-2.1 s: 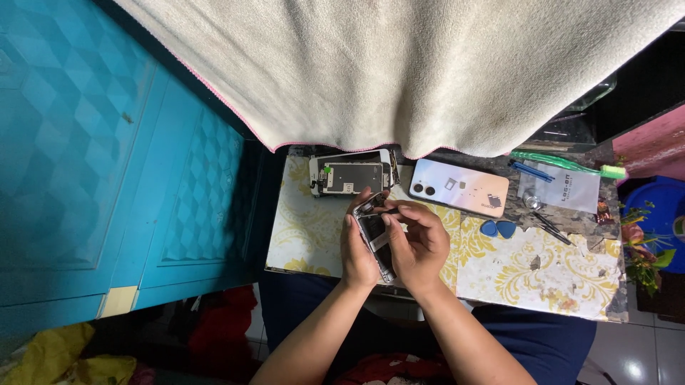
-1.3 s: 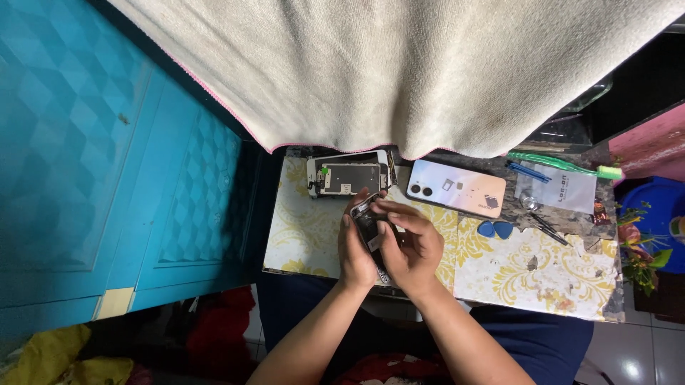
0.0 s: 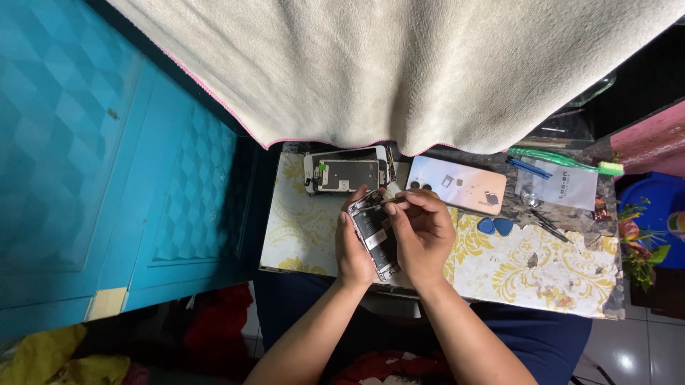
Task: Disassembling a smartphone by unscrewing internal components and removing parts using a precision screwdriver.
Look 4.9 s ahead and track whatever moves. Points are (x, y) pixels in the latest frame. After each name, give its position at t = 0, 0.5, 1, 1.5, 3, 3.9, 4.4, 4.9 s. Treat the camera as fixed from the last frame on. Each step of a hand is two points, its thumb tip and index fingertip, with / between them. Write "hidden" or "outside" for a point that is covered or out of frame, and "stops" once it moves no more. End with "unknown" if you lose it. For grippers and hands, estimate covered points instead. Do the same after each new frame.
opened smartphone body with exposed battery: (377, 234) (376, 234) (376, 233) (377, 234) (454, 265) (399, 230) (363, 207) (341, 239)
black precision screwdriver: (392, 201) (389, 202) (391, 198) (411, 190) (500, 200) (502, 199) (498, 196) (496, 198)
left hand: (341, 215)/(361, 187) (342, 214)/(362, 187) (341, 215)/(361, 187) (344, 212)/(367, 186) (455, 204)/(461, 197) (452, 187)/(459, 178) (347, 163)/(358, 144) (318, 231)/(322, 210)
right hand: (394, 206)/(408, 198) (384, 209)/(401, 200) (394, 203)/(410, 196) (412, 195)/(428, 185) (502, 202)/(518, 203) stops

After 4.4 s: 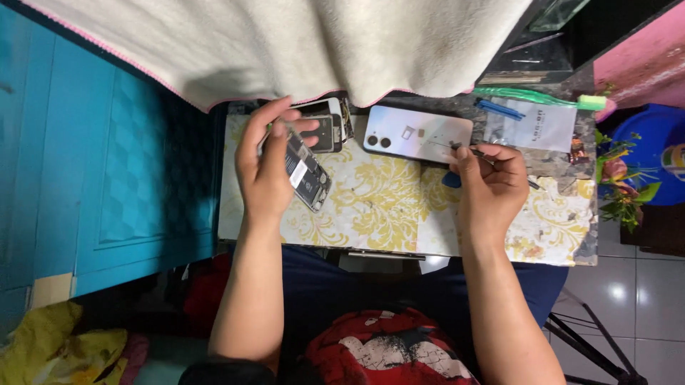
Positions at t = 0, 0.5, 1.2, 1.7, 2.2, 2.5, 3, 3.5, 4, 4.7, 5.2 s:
opened smartphone body with exposed battery: (303, 172) (289, 208) (303, 198) (310, 196) stops
black precision screwdriver: (462, 148) (459, 150) (459, 149) (459, 152) (460, 151) (458, 151) (465, 147) (467, 148) (450, 161) (409, 183) (409, 183)
left hand: (276, 124)/(288, 100) (259, 202)/(264, 178) (304, 226)/(272, 176) (316, 224)/(296, 181) (432, 146)/(422, 128) (427, 143)/(421, 135) (421, 139)/(423, 137) (417, 145)/(428, 136) (372, 200)/(353, 166) (376, 209)/(359, 182) (372, 208)/(359, 179)
right hand: (463, 150)/(479, 151) (464, 150)/(480, 153) (464, 148)/(480, 150) (461, 155)/(474, 155) (455, 155)/(471, 155) (455, 156)/(469, 156) (463, 152)/(477, 154) (466, 151)/(478, 153) (448, 161)/(461, 168) (414, 169)/(434, 148) (406, 170)/(424, 146)

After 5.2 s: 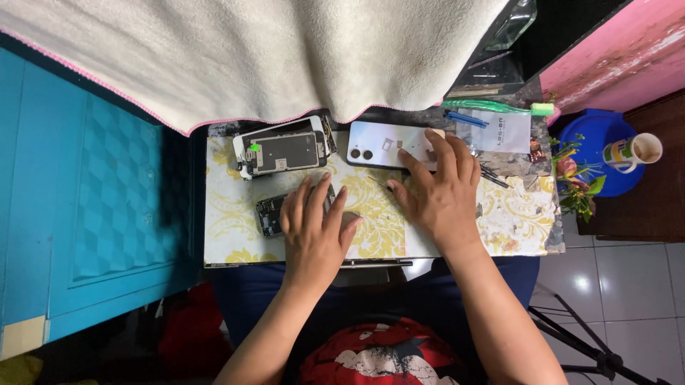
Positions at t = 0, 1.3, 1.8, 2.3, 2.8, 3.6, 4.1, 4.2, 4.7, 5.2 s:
opened smartphone body with exposed battery: (296, 211) (296, 211) (296, 211) (296, 211) (296, 211) (296, 211) (296, 211) (296, 211) (303, 213) (250, 184)
black precision screwdriver: (391, 190) (391, 190) (391, 190) (391, 190) (391, 190) (391, 190) (391, 190) (391, 190) (391, 190) (384, 210)
left hand: (361, 217)/(345, 191) (345, 212)/(337, 194) (345, 212)/(337, 193) (345, 212)/(339, 195) (364, 180)/(366, 175) (368, 181)/(381, 172) (363, 194)/(375, 183) (343, 203)/(354, 193) (295, 239)/(271, 200) (211, 192)/(203, 178)
right hand: (389, 179)/(403, 155) (384, 142)/(386, 142) (384, 142)/(386, 144) (393, 143)/(390, 143) (395, 143)/(388, 139) (385, 187)/(389, 177) (391, 186)/(392, 192) (411, 183)/(410, 189) (398, 205)/(402, 197) (368, 220)/(387, 213)

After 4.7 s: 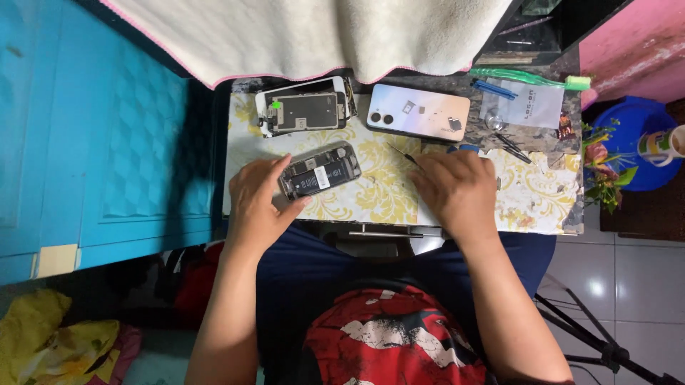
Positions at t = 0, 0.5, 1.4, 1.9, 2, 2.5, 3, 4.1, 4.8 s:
opened smartphone body with exposed battery: (319, 172) (269, 139) (225, 143) (272, 156) (275, 159) (277, 154) (277, 156) (348, 161) (349, 161)
black precision screwdriver: (411, 159) (400, 177) (289, 208) (351, 179) (349, 173) (345, 163) (354, 153) (479, 136) (508, 121)
left hand: (310, 196)/(289, 155) (232, 142)/(225, 127) (199, 152)/(170, 131) (240, 149)/(231, 132) (245, 151)/(236, 134) (246, 146)/(238, 128) (246, 147)/(239, 131) (321, 144)/(311, 125) (323, 144)/(312, 125)
right hand: (414, 171)/(418, 163) (383, 185)/(402, 181) (272, 226)/(281, 189) (323, 196)/(357, 171) (323, 188)/(357, 167) (320, 183)/(355, 159) (343, 163)/(356, 129) (438, 144)/(469, 149) (453, 120)/(491, 136)

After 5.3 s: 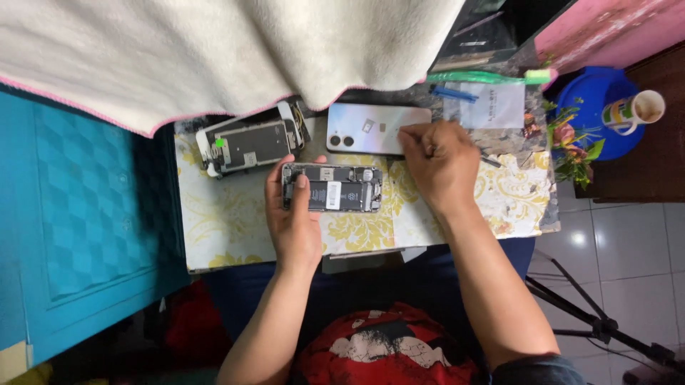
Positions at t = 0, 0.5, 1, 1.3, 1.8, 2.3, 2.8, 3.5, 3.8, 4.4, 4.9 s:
opened smartphone body with exposed battery: (333, 189) (347, 190) (345, 190) (344, 189) (344, 188) (333, 193) (320, 211) (323, 203) stops
black precision screwdriver: (432, 147) (428, 154) (448, 146) (450, 143) (441, 146) (418, 168) (361, 176) (341, 190) (350, 179) (361, 174) (367, 169)
left hand: (305, 180)/(291, 158) (317, 180)/(305, 156) (316, 181)/(309, 157) (315, 177)/(303, 155) (327, 182)/(305, 157) (321, 178)/(305, 153) (267, 191)/(306, 152) (280, 184)/(306, 145) (282, 184)/(308, 146) (282, 187)/(310, 151) (283, 188)/(310, 153)
right hand: (401, 137)/(425, 156) (402, 139)/(425, 163) (420, 138)/(443, 159) (419, 134)/(441, 155) (412, 137)/(444, 156) (422, 183)/(421, 165) (367, 181)/(362, 175) (345, 192)/(340, 184) (350, 185)/(375, 153) (364, 179)/(383, 169) (376, 179)/(393, 163)

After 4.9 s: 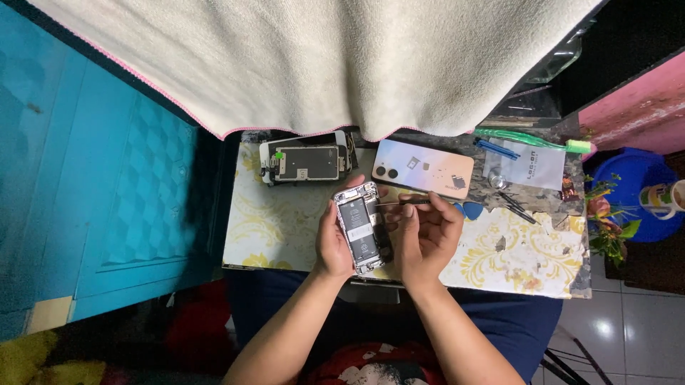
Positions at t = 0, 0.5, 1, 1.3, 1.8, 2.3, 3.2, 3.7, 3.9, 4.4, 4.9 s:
black precision screwdriver: (408, 200) (406, 202) (405, 203) (388, 212) (383, 215) (387, 213) (377, 212) (372, 216) stops
right hand: (415, 210)/(434, 199) (407, 212)/(433, 200) (406, 213)/(432, 202) (393, 218)/(413, 212) (384, 218)/(393, 210) (385, 215)/(384, 213) (382, 219)/(386, 218) (376, 220)/(379, 220) (378, 222)/(380, 221) (374, 219)/(377, 218) (372, 218)/(373, 215)

